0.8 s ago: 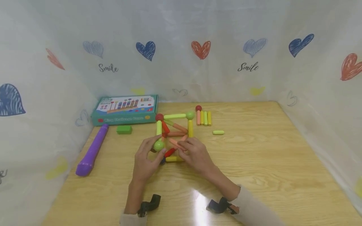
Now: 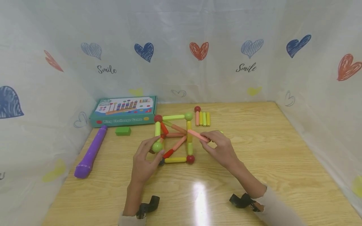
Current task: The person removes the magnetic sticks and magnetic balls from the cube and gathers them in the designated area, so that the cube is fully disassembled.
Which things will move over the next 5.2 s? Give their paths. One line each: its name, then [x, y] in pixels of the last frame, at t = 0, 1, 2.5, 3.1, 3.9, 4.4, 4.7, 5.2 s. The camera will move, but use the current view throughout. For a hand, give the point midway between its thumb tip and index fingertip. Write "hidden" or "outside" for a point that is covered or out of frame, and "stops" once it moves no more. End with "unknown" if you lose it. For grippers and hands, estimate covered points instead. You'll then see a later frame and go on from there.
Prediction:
long pink magnetic stick: [197, 136] [215, 117] [211, 118] stops
short lime green magnetic stick: [190, 149] [190, 149] [190, 149] [190, 149] [195, 149] [209, 147] [216, 141] [216, 136]
right hand: [200, 140] [215, 118] [210, 122] [188, 152] [192, 152] [209, 149] [216, 143] [218, 137]

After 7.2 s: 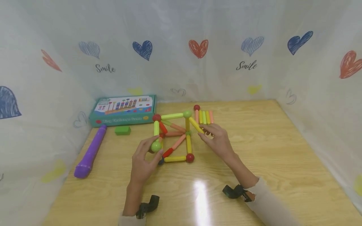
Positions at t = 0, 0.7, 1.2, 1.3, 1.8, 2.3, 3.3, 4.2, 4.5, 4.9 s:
long yellow magnetic stick: [196, 126] [216, 117] [218, 114] [218, 115] [216, 116] stops
short red magnetic stick: [163, 128] [163, 128] [163, 128] [163, 128] [163, 128] [163, 128] [166, 134] [210, 138] [215, 140] [218, 137]
right hand: [197, 132] [218, 120] [220, 116] [220, 117] [216, 121] [202, 122] [166, 134] [211, 140] [218, 141] [221, 139]

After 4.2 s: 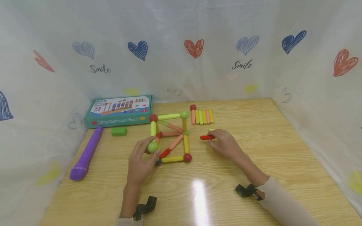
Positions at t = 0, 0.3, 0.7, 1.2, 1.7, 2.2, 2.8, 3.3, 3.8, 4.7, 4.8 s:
short red magnetic stick: [206, 137] [212, 139] [215, 137] hidden hidden hidden hidden [214, 137] stops
green magnetic ball: [184, 114] [184, 114] [184, 114] [184, 114] [184, 114] [184, 114] [189, 115] [203, 105] [215, 106] [199, 106] [199, 106]
right hand: [208, 139] [215, 140] [217, 138] [203, 139] [181, 115] [178, 116] [181, 118] [198, 100] [211, 105] [198, 105] [198, 105]

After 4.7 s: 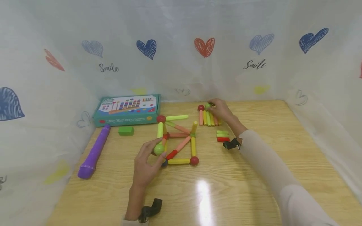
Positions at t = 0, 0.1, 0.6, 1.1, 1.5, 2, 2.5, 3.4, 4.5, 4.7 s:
long yellow magnetic stick: [194, 128] [194, 128] [194, 128] [194, 128] [196, 130] [204, 138] [222, 120] [226, 116] [225, 119] [225, 120]
right hand: [207, 105] [206, 106] [206, 106] [201, 111] [196, 130] [206, 138] [224, 121] [227, 120] [205, 119] [185, 116]

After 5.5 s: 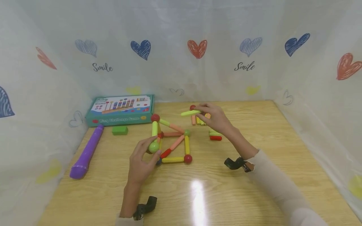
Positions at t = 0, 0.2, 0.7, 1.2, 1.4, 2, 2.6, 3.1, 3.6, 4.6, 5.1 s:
magnetic stick and ball cube structure: [169, 139] [169, 140] [170, 140] [169, 140] [169, 140] [170, 140] [169, 141] [170, 143] [170, 148] stops
long lime green magnetic stick: [191, 113] [206, 110] [221, 111] [224, 116] [222, 117] stops
long pink magnetic stick: [176, 128] [176, 128] [176, 128] [176, 128] [176, 128] [176, 128] [176, 128] [176, 128] [176, 128] [195, 136] [225, 113]
left hand: [156, 147] [156, 147] [156, 147] [155, 147] [155, 147] [156, 147] [153, 146] [152, 146] [149, 143] stops
right hand: [194, 113] [209, 112] [224, 113] [226, 118] [224, 122] [219, 122] [183, 132] [188, 139] [191, 149] [198, 138] [225, 117]

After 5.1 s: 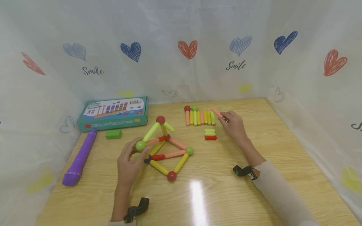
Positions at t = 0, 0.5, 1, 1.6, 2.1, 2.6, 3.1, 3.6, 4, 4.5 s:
short lime green magnetic stick: [169, 127] [169, 127] [169, 127] [169, 127] [172, 128] [186, 131] [200, 135] [210, 141] [212, 141] hidden
right hand: [218, 117] [220, 120] [214, 121] [173, 130] [172, 130] [187, 132] [202, 138] [211, 143] [213, 144] [194, 148]

